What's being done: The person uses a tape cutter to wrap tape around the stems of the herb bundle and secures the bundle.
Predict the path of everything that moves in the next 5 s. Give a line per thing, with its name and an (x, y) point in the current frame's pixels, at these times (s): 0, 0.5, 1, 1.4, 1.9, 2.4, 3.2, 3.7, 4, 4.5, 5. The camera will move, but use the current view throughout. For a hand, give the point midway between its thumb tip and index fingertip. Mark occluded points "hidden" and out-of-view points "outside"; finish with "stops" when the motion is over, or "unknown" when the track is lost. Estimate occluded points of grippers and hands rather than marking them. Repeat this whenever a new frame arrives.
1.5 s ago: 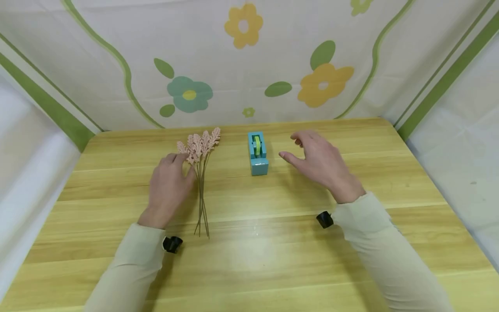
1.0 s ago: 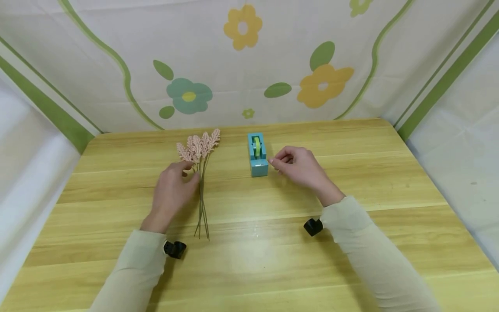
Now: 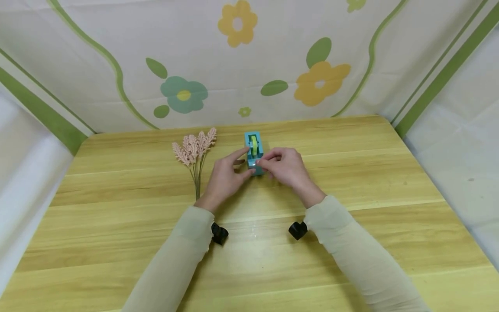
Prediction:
right hand: (258, 163) (257, 160) (255, 159) (254, 156) (255, 162) (259, 172) (260, 178) stops

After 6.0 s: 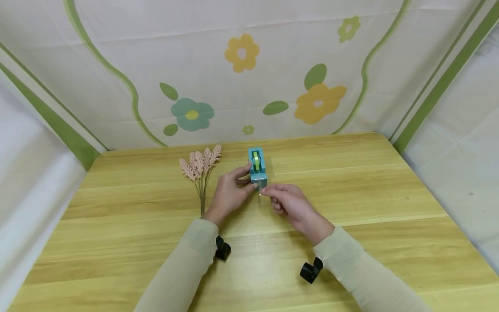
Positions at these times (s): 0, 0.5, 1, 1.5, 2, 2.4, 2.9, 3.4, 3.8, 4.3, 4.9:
right hand: (261, 193) (262, 196) (263, 197) (264, 198) (263, 201) (263, 202) (263, 203) (262, 208) stops

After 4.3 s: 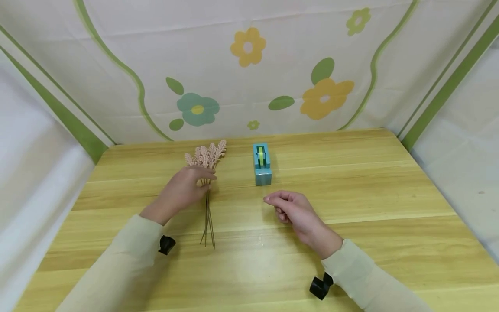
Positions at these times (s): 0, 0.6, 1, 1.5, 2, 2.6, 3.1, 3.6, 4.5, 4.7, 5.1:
bundle of pink flower sprigs: (207, 172) (206, 176) (206, 176) (206, 176) (205, 176) (205, 176) (205, 175) (207, 175) (202, 185) (200, 189) (204, 196)
strip of clear tape: (264, 191) (265, 191) (266, 192) (266, 191) (265, 192) (265, 192) (266, 189) (268, 183) (271, 180) stops
left hand: (211, 184) (204, 183) (209, 190) (209, 189) (208, 192) (207, 191) (207, 188) (209, 190) (192, 200) (188, 203) (187, 208)
right hand: (265, 202) (266, 203) (267, 203) (266, 203) (266, 204) (265, 203) (268, 199) (272, 194) (276, 185) (277, 184) (276, 179)

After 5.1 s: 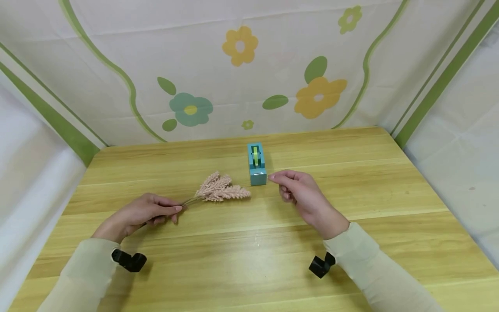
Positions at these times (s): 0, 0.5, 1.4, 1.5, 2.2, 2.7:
bundle of pink flower sprigs: (198, 198) (200, 194) (204, 194) (203, 193) (207, 192) (207, 192)

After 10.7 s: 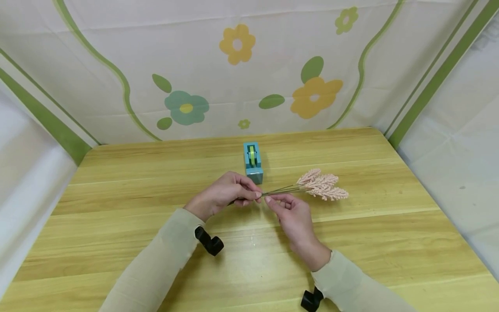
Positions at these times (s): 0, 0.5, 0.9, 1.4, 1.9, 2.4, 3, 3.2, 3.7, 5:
bundle of pink flower sprigs: (296, 187) (295, 187) (294, 188) (296, 189) (297, 188) (296, 188) (297, 187) (297, 187) (297, 188) (317, 176)

